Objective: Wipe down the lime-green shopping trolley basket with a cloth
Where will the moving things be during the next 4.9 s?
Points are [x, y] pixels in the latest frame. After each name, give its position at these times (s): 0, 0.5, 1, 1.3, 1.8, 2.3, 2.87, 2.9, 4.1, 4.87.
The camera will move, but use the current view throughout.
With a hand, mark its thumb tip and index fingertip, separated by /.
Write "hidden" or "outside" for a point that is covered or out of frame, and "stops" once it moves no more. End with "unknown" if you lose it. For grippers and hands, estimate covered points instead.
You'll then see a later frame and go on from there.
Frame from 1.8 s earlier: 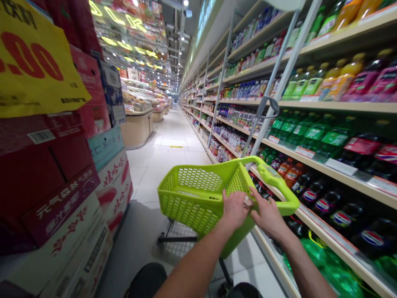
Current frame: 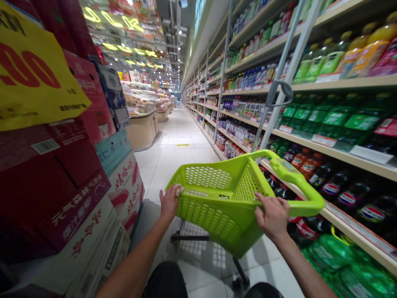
small whitish cloth: [179, 190] [183, 191] [181, 189] [218, 195] [214, 194] [228, 196] [217, 197] [211, 196] [205, 198] [179, 190]
left hand: [176, 197]/[183, 187] [181, 198]/[188, 189] [180, 197]/[187, 186] [209, 203]/[221, 194] [205, 202]/[215, 193] [220, 203]/[230, 195] [211, 202]/[220, 193] [205, 201]/[215, 192] [203, 202]/[209, 195] [182, 197]/[189, 188]

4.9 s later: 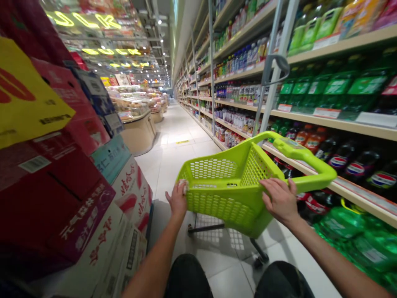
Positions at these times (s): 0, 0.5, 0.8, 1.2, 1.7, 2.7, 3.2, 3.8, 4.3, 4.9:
lime-green shopping trolley: [232, 187] [232, 184] [231, 180] [227, 179] [228, 179] [230, 180] [231, 182] [231, 184] [234, 186] [236, 186]
small whitish cloth: [184, 186] [201, 186] [226, 184] [261, 179] [261, 180] [282, 201] [275, 207] [239, 190] [199, 197] [201, 205]
left hand: [187, 192]/[193, 183] [198, 193]/[203, 181] [227, 199]/[226, 180] [207, 198]/[208, 184] [208, 201]/[210, 185] [210, 202]/[213, 186] [212, 203]/[214, 185] [198, 203]/[199, 186] [177, 208]/[186, 191] [181, 210]/[188, 193]
right hand: [264, 192]/[259, 182] [265, 191]/[260, 180] [225, 203]/[221, 182] [262, 182]/[256, 178] [266, 184]/[258, 179] [289, 203]/[277, 196] [281, 213]/[270, 204] [244, 201]/[234, 196] [199, 208]/[194, 206] [202, 217]/[199, 215]

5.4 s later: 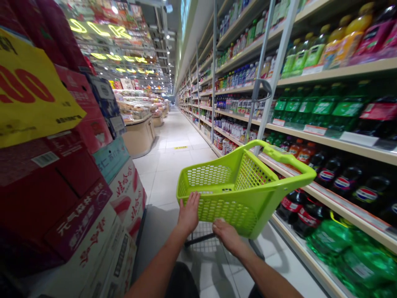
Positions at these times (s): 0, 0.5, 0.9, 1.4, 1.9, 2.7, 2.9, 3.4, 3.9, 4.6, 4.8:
lime-green shopping trolley: [230, 191] [228, 191] [228, 192] [228, 191] [227, 190] [229, 193] [233, 193] [238, 199] stops
small whitish cloth: [218, 224] [224, 218] [228, 221] [248, 207] [282, 191] [235, 223] [217, 191] [195, 198] [185, 205] [201, 215] [211, 217]
left hand: [192, 212]/[199, 194] [198, 211]/[203, 194] [206, 211]/[212, 192] [211, 213]/[215, 193] [215, 214]/[218, 192] [201, 212]/[203, 191] [201, 213]/[202, 193] [187, 217]/[188, 197] [177, 212]/[180, 192] [186, 216]/[194, 197] [194, 216]/[202, 198]
right hand: [213, 225]/[207, 222] [223, 223]/[215, 219] [227, 225]/[219, 221] [257, 217]/[247, 210] [294, 206]/[282, 197] [234, 227]/[227, 224] [225, 204]/[216, 201] [203, 212]/[194, 210] [184, 220]/[180, 218] [205, 223]/[200, 221] [213, 226]/[209, 225]

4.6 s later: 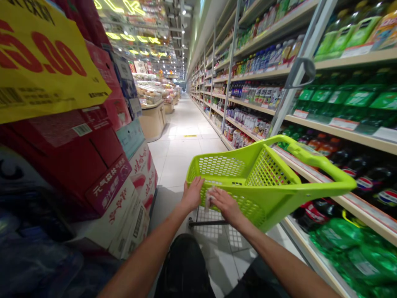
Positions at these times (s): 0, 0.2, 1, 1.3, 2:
small whitish cloth: [211, 196] [220, 200] [247, 204] [266, 183] [292, 215]
left hand: [196, 196]/[204, 180] [204, 197]/[212, 182] [231, 200]/[240, 185] [243, 201]/[252, 185] [245, 201]/[255, 182]
right hand: [214, 204]/[210, 202] [221, 207]/[218, 206] [253, 210]/[245, 207] [274, 202]/[263, 196] [299, 216]/[289, 209]

